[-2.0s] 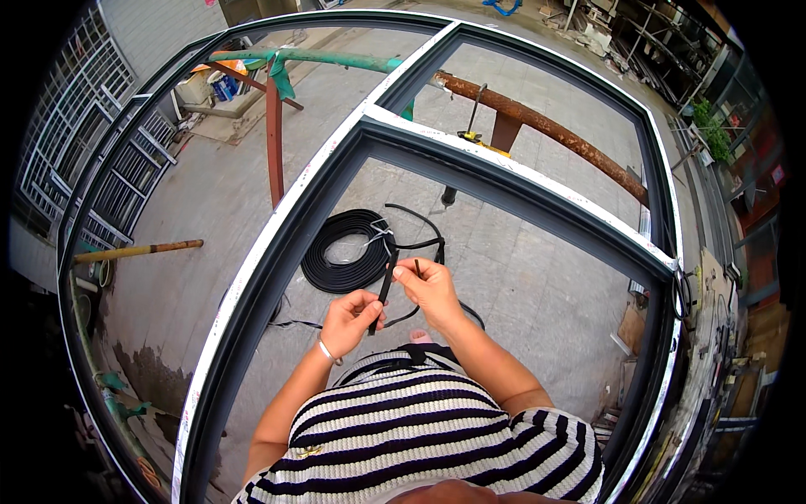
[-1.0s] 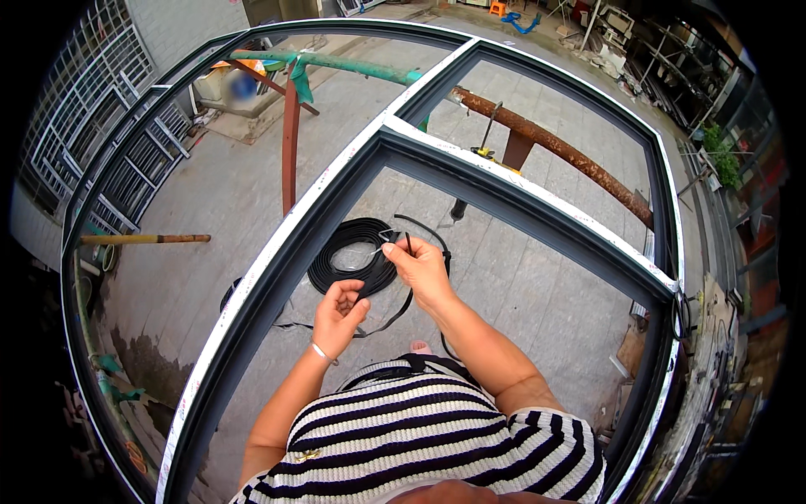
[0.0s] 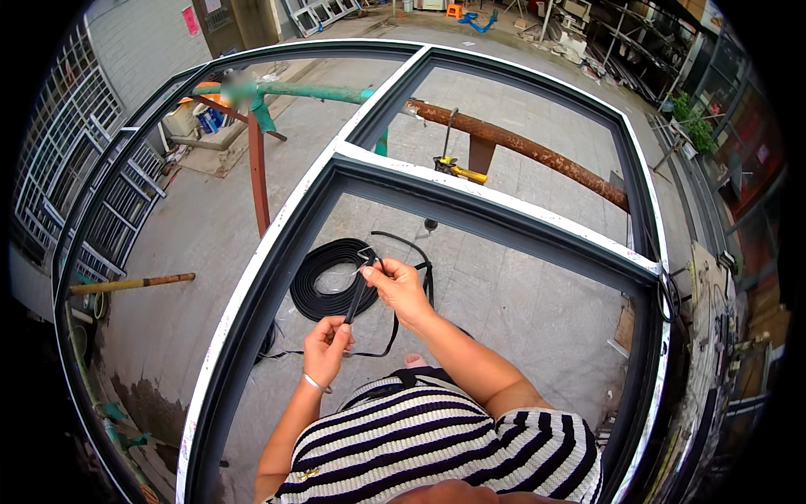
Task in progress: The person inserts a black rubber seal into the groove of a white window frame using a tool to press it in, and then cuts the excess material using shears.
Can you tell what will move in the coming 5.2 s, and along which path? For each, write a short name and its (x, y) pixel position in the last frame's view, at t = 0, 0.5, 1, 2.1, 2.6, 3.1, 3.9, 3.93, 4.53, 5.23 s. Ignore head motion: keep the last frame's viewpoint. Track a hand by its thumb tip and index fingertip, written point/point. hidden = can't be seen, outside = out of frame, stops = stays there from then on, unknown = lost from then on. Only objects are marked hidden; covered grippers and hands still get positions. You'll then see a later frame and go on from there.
black-handled shears: (664, 290) (664, 290) (669, 284) (437, 331) (391, 338) (398, 339) (587, 244) (615, 239) (663, 262) (658, 269)
thin flat black rubber strip: (358, 292) (391, 356) (398, 292) (349, 312) (360, 330) (360, 332) (359, 330) (361, 327) (351, 321) (349, 317)
left hand: (347, 327)/(349, 324) (396, 325)/(394, 328) (389, 308)/(392, 312) (343, 326)/(345, 323) (348, 341)/(358, 352) (350, 340)/(358, 352) (345, 331)/(351, 336) (347, 331)/(352, 335) (356, 329)/(359, 324) (351, 333)/(344, 327)
right hand: (364, 271)/(370, 280) (389, 295)/(378, 288) (672, 302)/(674, 282) (441, 351)/(433, 314) (389, 369)/(390, 334) (391, 368)/(394, 338) (573, 271)/(589, 243) (602, 262)/(619, 236) (661, 262)/(666, 253) (353, 321)/(357, 325)

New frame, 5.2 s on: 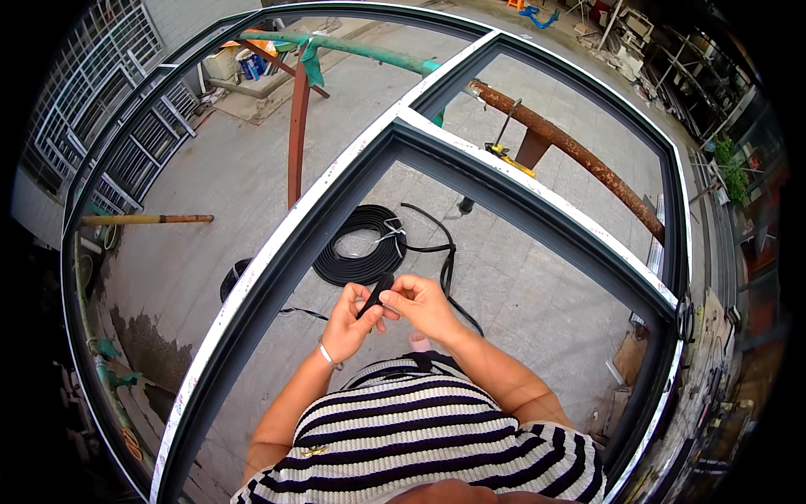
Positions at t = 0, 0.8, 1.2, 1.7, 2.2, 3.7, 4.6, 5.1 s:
black-handled shears: (685, 315) (685, 315) (685, 315) (698, 303) (455, 317) (703, 319) (674, 332) (674, 332)
thin flat black rubber strip: (380, 289) (361, 285) (394, 290) (436, 284) (400, 288) (391, 294) (381, 302) (447, 268)
thick black rubber seal strip: hidden (336, 319) (381, 294) (409, 286) (373, 294) (373, 295) (354, 304) (307, 369)
left hand: (380, 306)/(372, 298) (347, 324)/(346, 323) (394, 300)/(393, 302) (412, 298)/(412, 302) (379, 304)/(379, 308) (376, 300)/(376, 307) (359, 314)/(361, 313) (287, 418)/(277, 412)
right hand: (384, 294)/(387, 298) (373, 256)/(381, 268) (629, 258)/(642, 246) (698, 312)/(713, 291) (445, 333)/(442, 310) (686, 326)/(701, 316) (459, 327)/(458, 293) (494, 226)/(480, 236)

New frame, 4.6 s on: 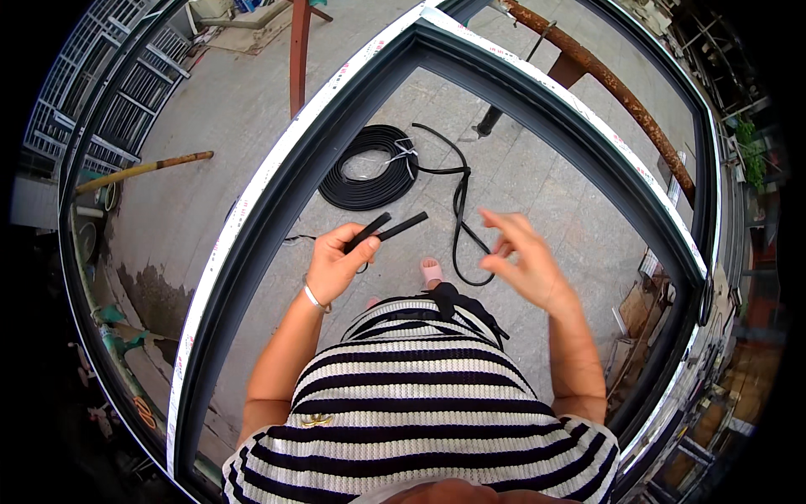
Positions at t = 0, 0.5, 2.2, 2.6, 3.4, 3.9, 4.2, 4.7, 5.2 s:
thin flat black rubber strip: (401, 228) (473, 191) (578, 238) (429, 233) (514, 257) (468, 251) (337, 209) (393, 199) (319, 142)
thick black rubber seal strip: (369, 231) (314, 302) (450, 226) (408, 294) (301, 371) (324, 302) (348, 256) (505, 229) (416, 290)
left hand: (375, 243)/(376, 241) (296, 357)/(284, 351) (455, 205)/(457, 196) (407, 234)/(415, 223) (210, 399)/(213, 399) (240, 327)/(243, 327) (324, 255)/(325, 254) (490, 251)/(468, 259) (441, 281)/(430, 289)
right hand: (491, 261)/(491, 221) (532, 148)/(514, 158) unknown

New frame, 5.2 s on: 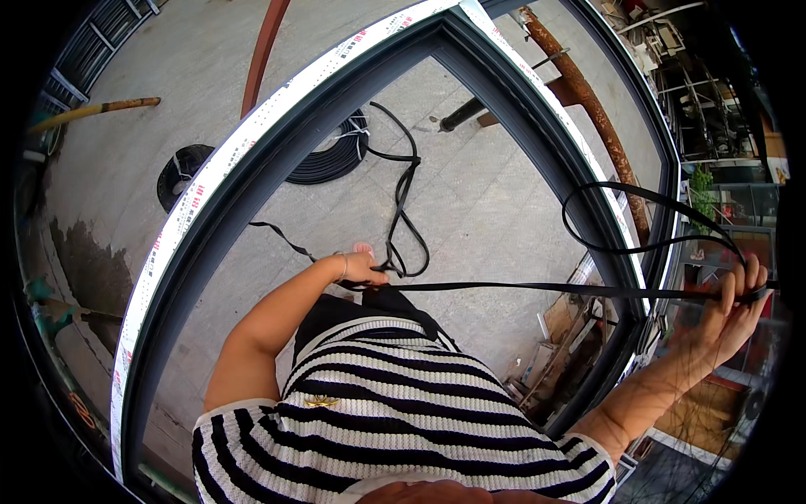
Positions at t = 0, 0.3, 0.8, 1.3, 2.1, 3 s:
thin flat black rubber strip: (592, 290) (397, 254) (463, 241) (438, 265) (124, 143) (124, 143)
thick black rubber seal strip: (359, 285) (333, 216) (267, 274) (245, 328) (242, 301) (317, 229)
left hand: (387, 279)/(372, 284) (342, 217)/(348, 233) (156, 343)/(159, 339) (158, 377)/(161, 369) (212, 280)/(219, 272) (208, 279)/(203, 275)
right hand: (763, 277)/(750, 285) (406, 287)/(417, 236) (501, 234)/(505, 244) (440, 238)/(443, 243) (249, 298)/(240, 276) (375, 205)/(363, 204)

